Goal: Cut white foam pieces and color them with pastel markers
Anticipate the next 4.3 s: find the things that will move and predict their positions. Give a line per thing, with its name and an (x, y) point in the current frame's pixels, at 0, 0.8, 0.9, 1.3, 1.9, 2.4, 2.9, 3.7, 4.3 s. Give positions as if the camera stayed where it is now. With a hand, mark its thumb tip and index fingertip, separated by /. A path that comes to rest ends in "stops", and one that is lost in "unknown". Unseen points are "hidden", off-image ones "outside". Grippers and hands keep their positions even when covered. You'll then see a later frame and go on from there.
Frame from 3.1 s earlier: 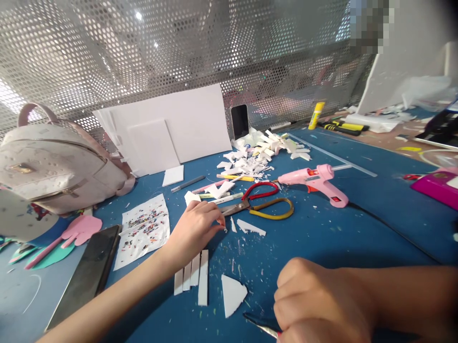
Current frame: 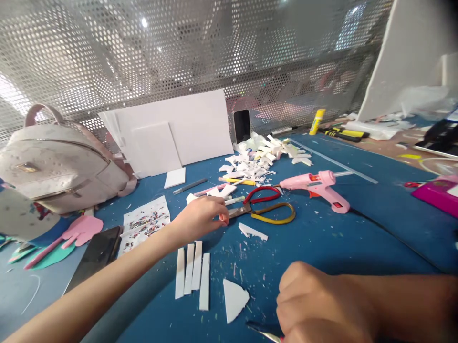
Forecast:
left hand: (229, 223)/(225, 220) (224, 228)/(225, 231) (224, 227)/(225, 230) (236, 229)/(237, 231) (246, 230)/(245, 234) (243, 230)/(243, 234) (246, 235)/(246, 239) (245, 240)/(246, 244) (245, 245)/(245, 249)

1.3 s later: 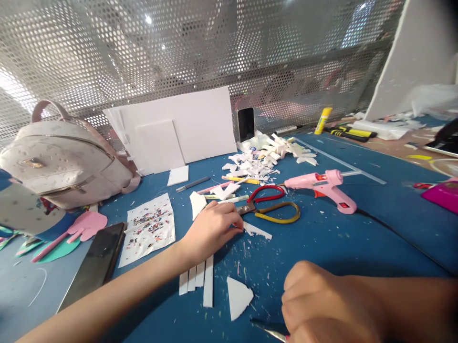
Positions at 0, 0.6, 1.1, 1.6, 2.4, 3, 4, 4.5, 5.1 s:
jagged white foam scrap: (258, 231) (258, 231) (258, 231) (258, 231) (258, 231) (258, 231) (258, 231) (267, 232) (265, 228)
left hand: (240, 227)/(241, 230) (250, 229)/(249, 232) (247, 228)/(248, 233) (250, 234)/(250, 238) (250, 239)/(250, 243) (249, 244)/(250, 248) (252, 233)/(251, 236) (257, 234)/(255, 237) (260, 219)/(258, 221)

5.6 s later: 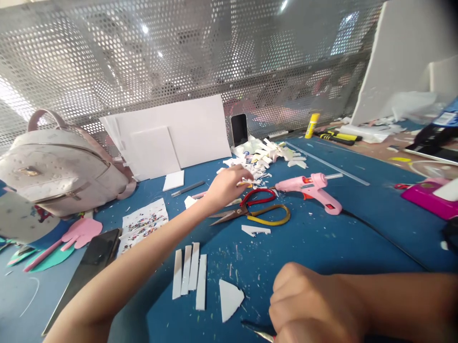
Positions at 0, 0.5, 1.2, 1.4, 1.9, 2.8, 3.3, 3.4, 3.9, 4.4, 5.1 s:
red utility knife: (270, 338) (271, 340) (272, 339) (277, 342) (331, 292) (272, 258) (248, 268) (250, 271) (270, 247) (272, 250) (273, 245)
triangular white foam piece: (230, 299) (230, 299) (230, 299) (230, 299) (230, 299) (230, 299) (219, 268) (220, 267) (222, 245) (161, 267) (160, 272)
left hand: (255, 187)/(254, 180) (256, 236)/(251, 227) (262, 226)/(258, 224) (242, 256)/(238, 260) (215, 296)/(226, 274) (196, 310)/(190, 237) (195, 303)/(196, 239) (203, 309)/(199, 242) (219, 242)/(221, 239) (142, 281)/(159, 270) (145, 275)/(161, 260)
right hand: outside outside outside outside (265, 276)/(257, 269) (241, 266)/(234, 252) (231, 278)/(224, 263) (233, 275)/(226, 263) (234, 248)/(232, 234) (235, 247)/(232, 238) (237, 240)/(234, 234)

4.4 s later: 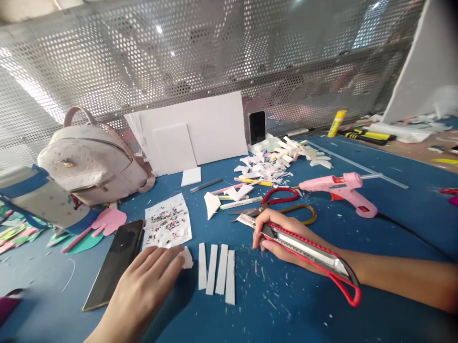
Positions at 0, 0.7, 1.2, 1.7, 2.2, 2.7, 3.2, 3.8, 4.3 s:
red utility knife: (304, 250) (304, 245) (302, 247) (303, 247) (303, 248) (303, 252) (273, 277) (276, 266) (293, 258)
white foam strip: (203, 266) (203, 266) (203, 266) (203, 266) (203, 266) (215, 270) stops
white foam strip: (212, 269) (212, 269) (212, 269) (212, 269) (212, 269) (222, 270) (227, 269) stops
white foam strip: (222, 269) (222, 269) (222, 269) (222, 269) (222, 269) (230, 267) (234, 267) stops
white foam strip: (230, 277) (230, 277) (230, 277) (230, 277) (230, 277) (230, 277) (244, 269) (245, 256) (248, 249)
left hand: (169, 271)/(184, 261) (171, 265)/(187, 252) (189, 275)/(189, 260) (174, 273)/(181, 248) (199, 297)/(197, 235) (216, 291)/(213, 232) (215, 287)/(210, 230) (201, 275)/(196, 234) (193, 265)/(196, 234)
right hand: (262, 244)/(259, 235) (261, 237)/(259, 231) (261, 240)/(257, 233) (260, 239)/(258, 233) (262, 242)/(257, 235) (263, 246)/(257, 236) (256, 306)/(239, 243) (258, 279)/(242, 238) (256, 260)/(251, 236)

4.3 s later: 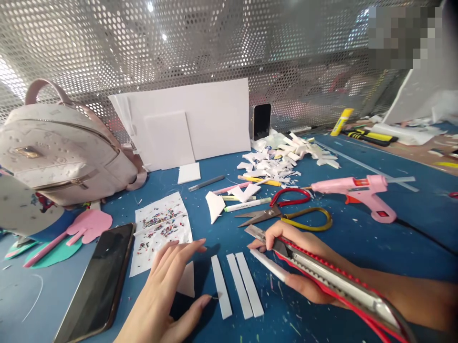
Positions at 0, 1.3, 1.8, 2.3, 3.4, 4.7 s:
red utility knife: (331, 281) (299, 285) (321, 281) (345, 278) (374, 336) (327, 169)
triangular white foam piece: (187, 281) (186, 283) (189, 291) (192, 300) stops
white foam strip: (268, 265) (265, 281) (260, 283) stops
left hand: (200, 285)/(202, 246) (191, 290)/(189, 244) unknown
right hand: (280, 281)/(271, 248) (289, 312)/(262, 264) unknown

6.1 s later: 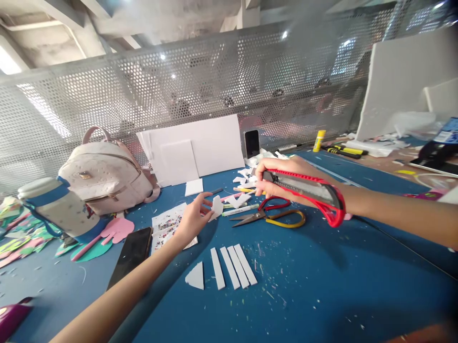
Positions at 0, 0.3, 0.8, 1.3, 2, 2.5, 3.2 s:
red utility knife: (301, 187) (304, 207) (316, 246) (341, 236) (343, 284) (340, 301) (340, 315)
irregular polygon white foam piece: (216, 207) (230, 213) (276, 262) (277, 257) stops
left hand: (217, 206)/(215, 199) (227, 211)/(226, 203) (253, 251)/(264, 249) (301, 316)/(287, 273) (277, 283)/(284, 271) (275, 285)/(287, 274) (275, 288)/(287, 274)
right hand: (258, 188)/(263, 184) (262, 199)/(268, 197) (278, 245)/(283, 238) (288, 231)/(284, 226) (297, 260)/(295, 264) (302, 271)/(300, 278) (306, 281)/(306, 292)

